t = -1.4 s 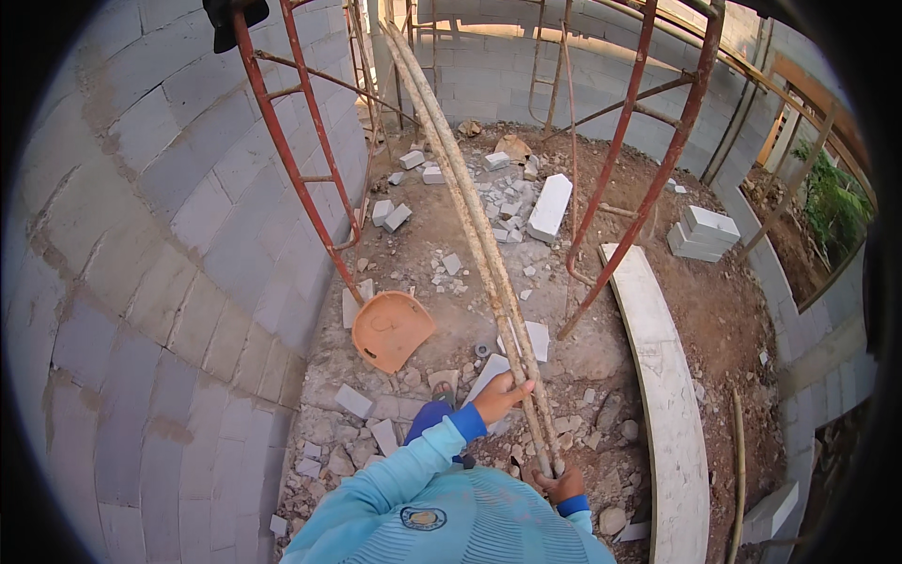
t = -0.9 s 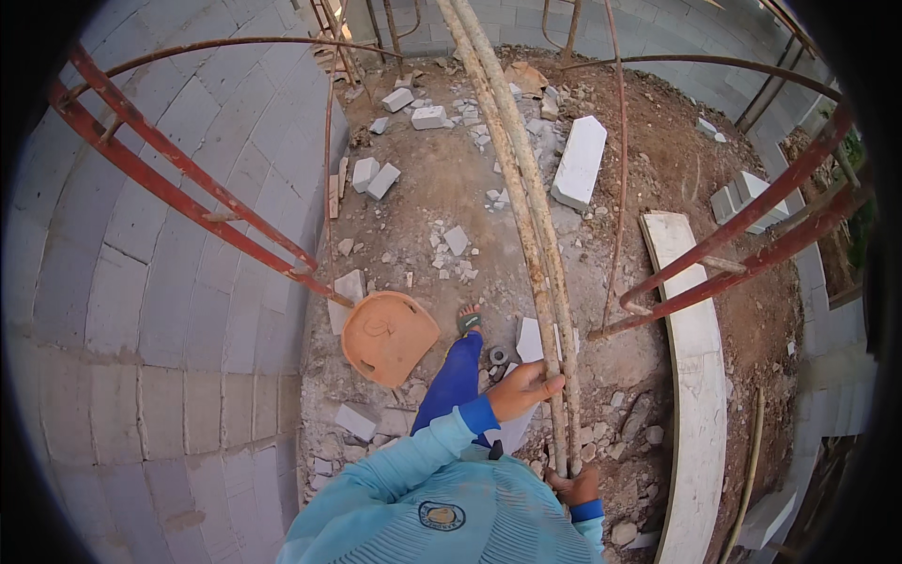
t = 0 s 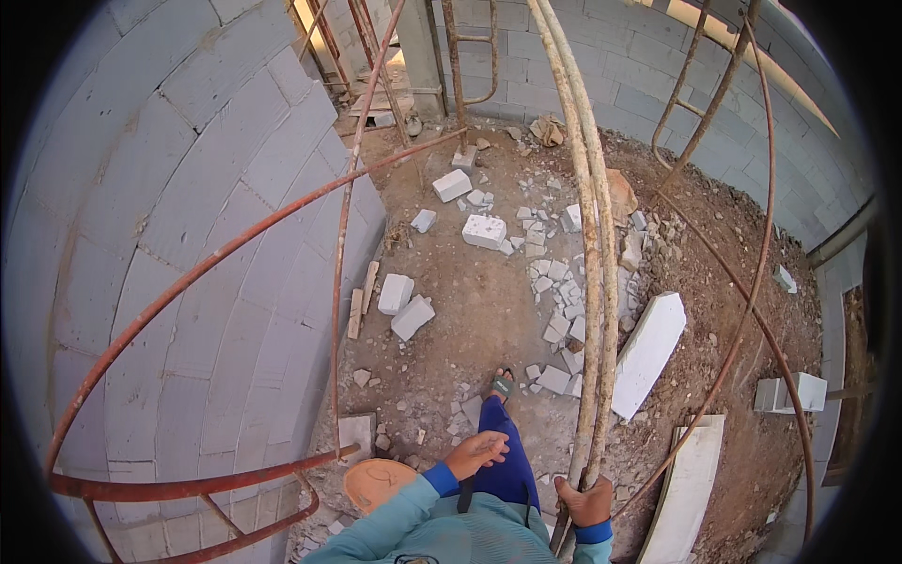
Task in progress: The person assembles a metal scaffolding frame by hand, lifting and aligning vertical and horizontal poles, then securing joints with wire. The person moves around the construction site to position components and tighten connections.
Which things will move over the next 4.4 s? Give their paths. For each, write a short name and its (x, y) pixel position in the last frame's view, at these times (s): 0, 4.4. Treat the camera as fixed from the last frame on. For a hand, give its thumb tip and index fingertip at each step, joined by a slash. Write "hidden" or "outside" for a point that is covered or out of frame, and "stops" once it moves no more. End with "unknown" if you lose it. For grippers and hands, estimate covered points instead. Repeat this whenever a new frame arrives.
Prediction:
bundle of long rusty metal poles: (599, 233) outside
left hand: (500, 443)/(506, 440) outside/(319, 9)

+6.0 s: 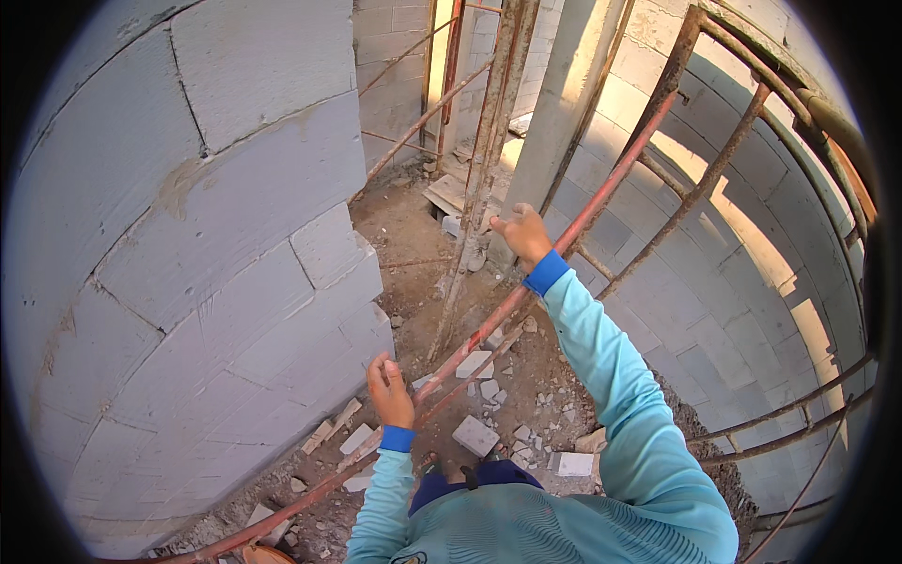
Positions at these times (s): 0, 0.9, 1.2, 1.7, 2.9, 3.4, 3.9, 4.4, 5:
bundle of long rusty metal poles: (492, 127) (492, 127) (492, 127) (492, 127) (492, 127) (503, 150) (505, 124) (554, 101) (608, 95)
left hand: (388, 360)/(383, 353) (567, 251)/(533, 233) (522, 246)/(507, 253) (523, 241)/(501, 237) (662, 241)/(648, 244) (662, 242)/(646, 253) (662, 254)/(645, 262) (631, 229)/(619, 240) (625, 223)/(614, 232)
right hand: (486, 219)/(509, 210) (631, 371)/(629, 370) (648, 353)/(647, 352) (645, 367)/(645, 365) (577, 199)/(566, 195) (531, 132)/(514, 123) (519, 102)/(519, 113) (574, 103)/(569, 113) (607, 98)/(604, 105)

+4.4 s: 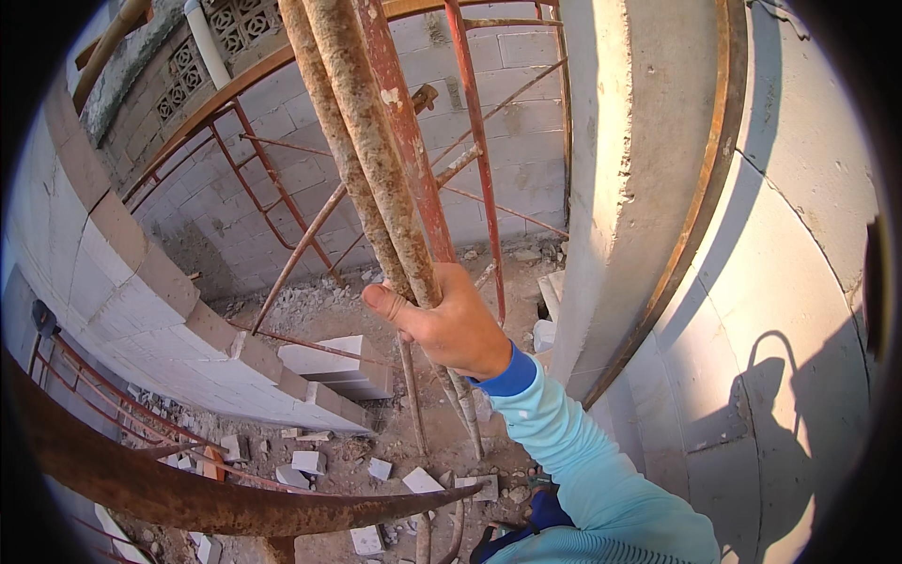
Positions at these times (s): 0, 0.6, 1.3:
bundle of long rusty metal poles: (402, 261) (704, 241) (694, 289)
left hand: outside outside/(389, 555) outside
right hand: (372, 293)/(394, 309) (637, 261)/(635, 282) (650, 322)/(689, 307)

